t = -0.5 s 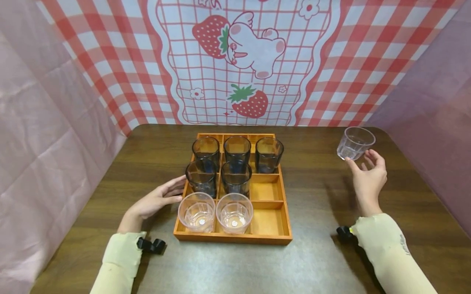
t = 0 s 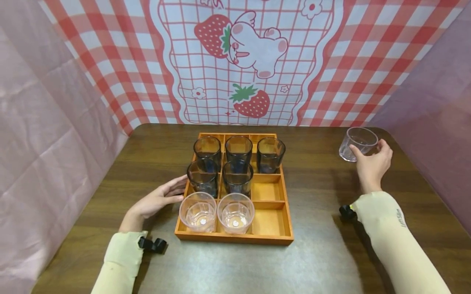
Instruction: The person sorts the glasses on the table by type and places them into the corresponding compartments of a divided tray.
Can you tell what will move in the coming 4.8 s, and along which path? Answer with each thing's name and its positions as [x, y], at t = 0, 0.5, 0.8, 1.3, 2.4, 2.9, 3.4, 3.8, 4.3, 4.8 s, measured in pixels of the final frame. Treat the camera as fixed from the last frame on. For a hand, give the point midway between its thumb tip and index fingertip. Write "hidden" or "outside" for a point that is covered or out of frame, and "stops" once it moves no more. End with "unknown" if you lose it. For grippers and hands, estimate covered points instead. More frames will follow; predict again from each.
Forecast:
clear faceted glass: [358, 145] [358, 144] [358, 144] [352, 145] [309, 172] [287, 193] [279, 206] [278, 209] [273, 214] [273, 214]
right hand: [368, 142] [369, 142] [367, 141] [362, 142] [321, 169] [300, 189] [292, 202] [291, 205] [284, 210] [284, 211]

